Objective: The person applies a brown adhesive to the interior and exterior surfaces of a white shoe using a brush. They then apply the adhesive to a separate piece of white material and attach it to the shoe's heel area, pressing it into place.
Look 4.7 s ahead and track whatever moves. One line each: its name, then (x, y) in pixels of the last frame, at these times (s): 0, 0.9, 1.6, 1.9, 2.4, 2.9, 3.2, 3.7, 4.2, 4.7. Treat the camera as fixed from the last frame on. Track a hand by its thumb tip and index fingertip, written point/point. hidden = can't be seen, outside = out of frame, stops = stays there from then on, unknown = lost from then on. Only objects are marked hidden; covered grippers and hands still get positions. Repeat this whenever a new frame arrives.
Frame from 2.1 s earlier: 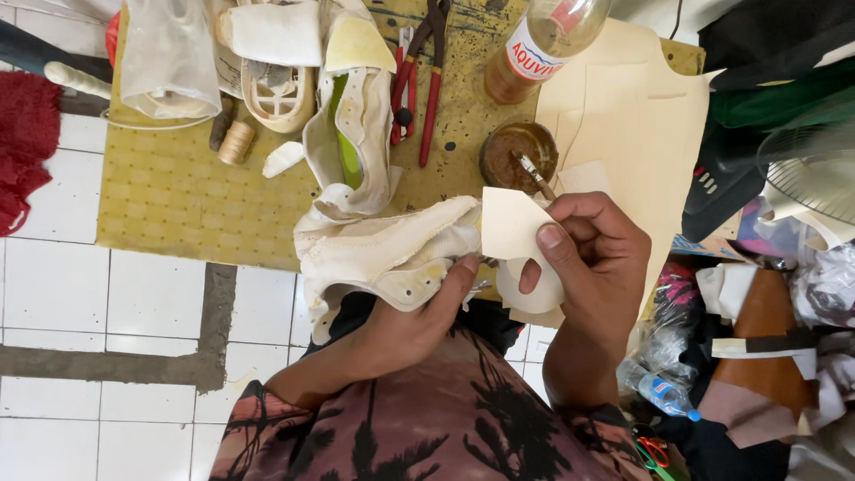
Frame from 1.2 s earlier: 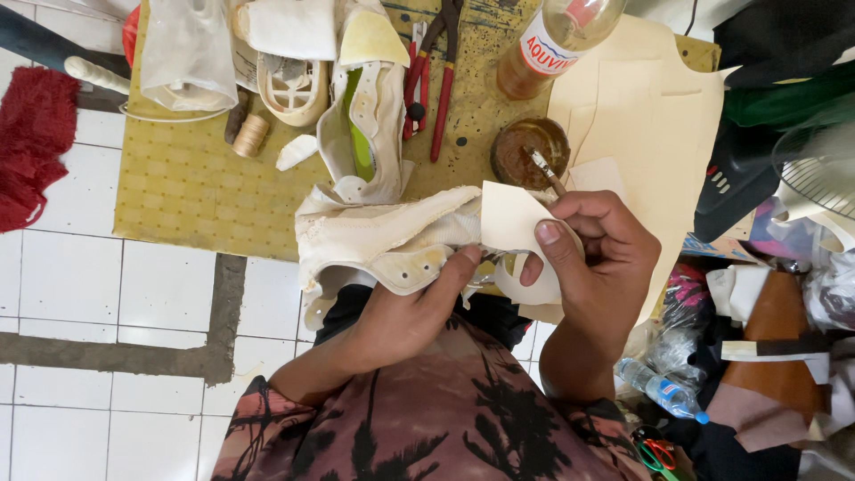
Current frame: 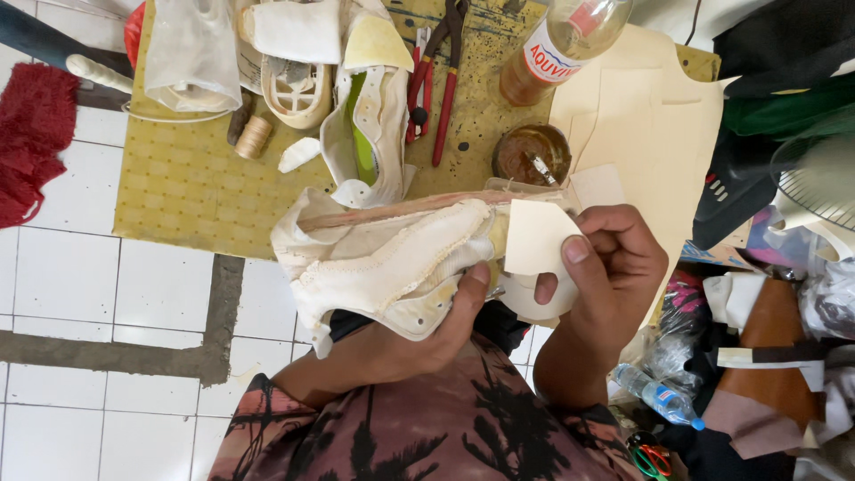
white shoe with loose panels and no outsole: (401, 259) (404, 261) (402, 261) (402, 263) (403, 256) (398, 262) (387, 268) (372, 274) (375, 262) (362, 241)
curved cream leather piece: (546, 246) (528, 249) (530, 233) (531, 233) (529, 233) (515, 262) (522, 285) (498, 296) (497, 300) (486, 292)
left hand: (464, 302)/(479, 279) (470, 291)/(493, 274) (406, 226)/(420, 216) (402, 221)/(417, 213) (472, 268)/(505, 264) (460, 284)/(491, 278) (454, 297)/(475, 287) (437, 300)/(443, 272) (452, 322)/(466, 308) (439, 304)/(442, 289)
right hand: (570, 249)/(576, 243) (538, 252)/(550, 246) (546, 249)/(515, 241) (555, 254)/(518, 242) (558, 261)/(511, 248) (548, 278)/(521, 277) (571, 287)/(560, 247) (527, 300)/(518, 283) (559, 263)/(525, 271) (513, 282)/(495, 284)

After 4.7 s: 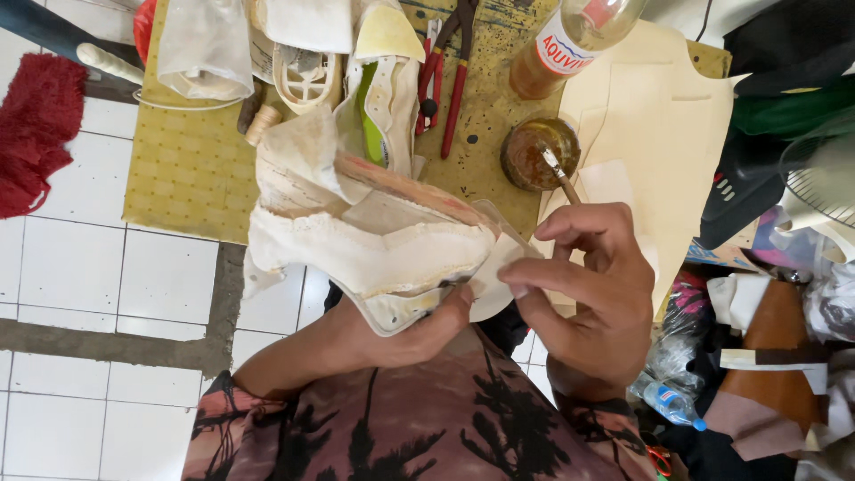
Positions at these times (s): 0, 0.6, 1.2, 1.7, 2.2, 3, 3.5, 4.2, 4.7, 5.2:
white shoe with loose panels and no outsole: (371, 234) (390, 234) (393, 236) (393, 248) (391, 246) (391, 239) (389, 239) (396, 207) (399, 214) (403, 209)
curved cream leather piece: (494, 286) (498, 296) (489, 326) (496, 336) (491, 328) (492, 318) (497, 318) (495, 242) (501, 218) (520, 207)
left hand: (447, 298)/(450, 283) (480, 285)/(470, 297) (480, 306)/(503, 264) (480, 328)/(510, 287) (473, 308)/(488, 306) (480, 294)/(479, 288) (478, 307)/(492, 263) (449, 217)/(442, 177) (457, 213)/(458, 188) (467, 210)/(466, 183)
right hand: (524, 275)/(506, 276) (514, 251)/(505, 243) (542, 292)/(511, 290) (546, 309)/(514, 310) (527, 311)/(511, 300) (534, 315)/(513, 301) (509, 294)/(529, 282) (570, 241)/(607, 236) (512, 242)/(561, 214) (505, 220)/(548, 170)

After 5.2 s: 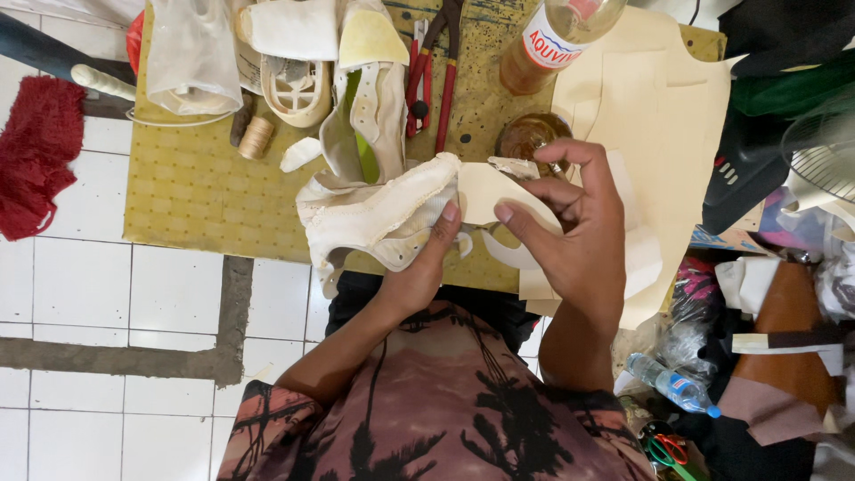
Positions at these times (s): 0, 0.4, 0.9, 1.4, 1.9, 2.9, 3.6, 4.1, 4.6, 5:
white shoe with loose panels and no outsole: (398, 211) (396, 210) (394, 211) (392, 207) (391, 205) (395, 225) (394, 218) (386, 173) (382, 152) (380, 130)
curved cream leather piece: (514, 203) (520, 198) (514, 186) (511, 185) (508, 183) (484, 223) (493, 212) (506, 154) (510, 134) (517, 149)
left hand: (461, 208)/(460, 181) (453, 208)/(457, 169) (458, 223)/(464, 189) (451, 209)/(457, 180) (453, 209)/(459, 183) (444, 223)/(447, 195) (439, 219)/(447, 183) (446, 200)/(446, 165) (430, 222)/(422, 186) (429, 182)/(441, 152)
right hand: (500, 217)/(541, 164) (494, 174)/(531, 123) (499, 174)/(538, 128) (473, 204)/(510, 143) (466, 211)/(496, 140) (488, 259)/(519, 248) (523, 228)/(528, 231) (499, 204)/(532, 158) (527, 190)/(561, 129) (502, 200)/(558, 129)

